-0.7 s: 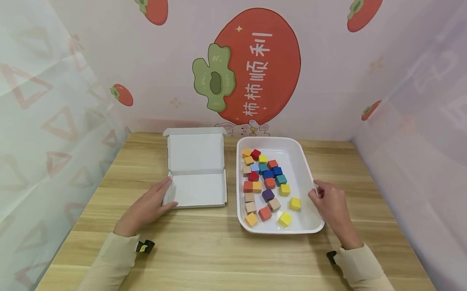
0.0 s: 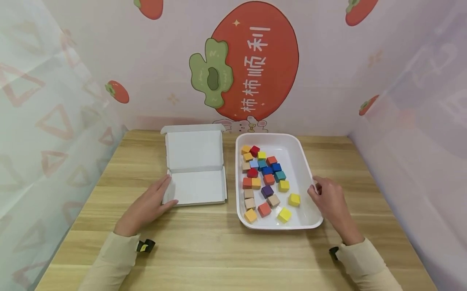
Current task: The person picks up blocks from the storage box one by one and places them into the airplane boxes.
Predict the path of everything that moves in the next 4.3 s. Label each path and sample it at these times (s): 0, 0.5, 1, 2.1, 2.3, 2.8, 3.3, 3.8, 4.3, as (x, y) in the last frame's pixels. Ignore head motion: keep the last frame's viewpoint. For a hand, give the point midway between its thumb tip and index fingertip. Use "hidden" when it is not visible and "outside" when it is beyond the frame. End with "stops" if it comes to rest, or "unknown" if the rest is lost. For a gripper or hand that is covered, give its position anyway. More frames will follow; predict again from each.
dark red cube: (252, 173) (252, 173) (252, 173) (251, 172) (249, 167) (228, 162) (216, 169) stops
right hand: (314, 183) (295, 174) (260, 171) (251, 175) (249, 170) (228, 164) (216, 172) stops

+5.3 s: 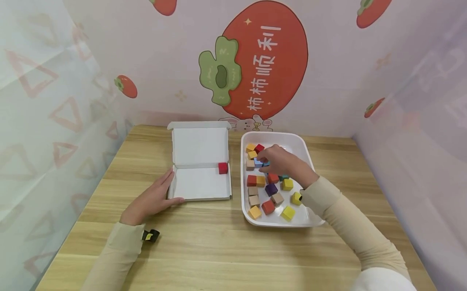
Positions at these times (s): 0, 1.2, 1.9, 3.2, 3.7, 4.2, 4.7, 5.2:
yellow-orange cube: (260, 181) (261, 177) (244, 164) (223, 172) stops
right hand: (257, 169) (258, 182) (242, 169) (219, 175) (220, 177) (225, 172) (246, 172) (249, 181)

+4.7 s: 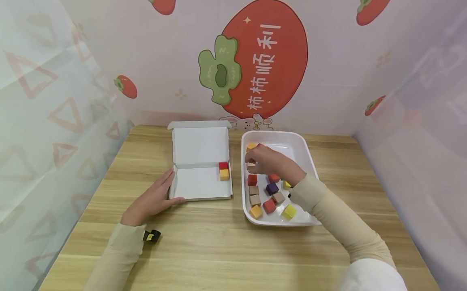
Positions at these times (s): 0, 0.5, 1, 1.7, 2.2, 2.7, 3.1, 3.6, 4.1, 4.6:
orange-red cube: (252, 179) (252, 179) (252, 179) (249, 168) (237, 167) (223, 176) (223, 179) (224, 181) stops
right hand: (247, 171) (250, 180) (250, 182) (247, 170) (234, 169) (220, 177) (219, 182) (223, 185) (225, 183) (246, 174)

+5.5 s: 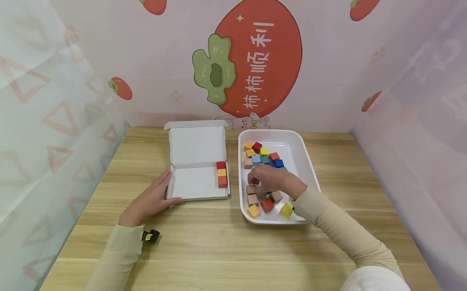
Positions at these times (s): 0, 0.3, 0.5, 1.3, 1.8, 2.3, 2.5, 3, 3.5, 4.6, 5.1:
plain wooden cube: (251, 189) (250, 189) (251, 189) (244, 169) (224, 176) (221, 186) stops
right hand: (251, 191) (250, 192) (250, 192) (243, 172) (223, 180) (220, 189) (220, 190) (221, 192) (221, 192) (250, 196) (252, 205)

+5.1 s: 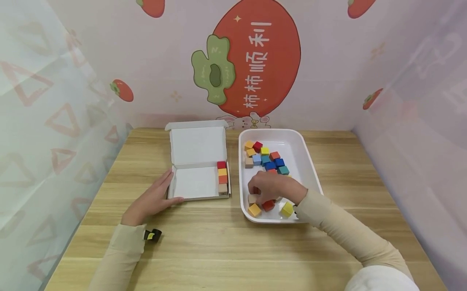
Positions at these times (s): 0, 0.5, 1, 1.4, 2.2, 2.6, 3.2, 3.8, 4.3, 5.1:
plain wooden cube: (253, 199) (249, 178) (222, 165) (211, 164) stops
orange-red cube: (269, 205) (269, 205) (269, 205) (269, 205) (269, 205) (269, 205) (269, 205) (269, 205) (269, 205) (261, 191)
right hand: (252, 204) (250, 182) (223, 168) (211, 166) (212, 168) (213, 167) (219, 166) (256, 185) (266, 204) (263, 196)

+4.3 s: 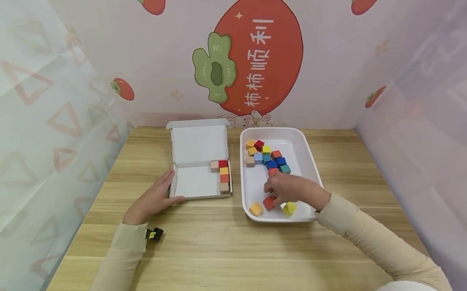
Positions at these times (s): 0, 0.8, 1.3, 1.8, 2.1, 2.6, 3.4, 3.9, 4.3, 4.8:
orange-red cube: (269, 203) (263, 190) (235, 168) (215, 167) (215, 170) stops
right hand: (268, 203) (265, 196) (235, 172) (213, 169) (213, 172) (214, 173) (217, 170) (238, 179) (251, 200) (258, 210)

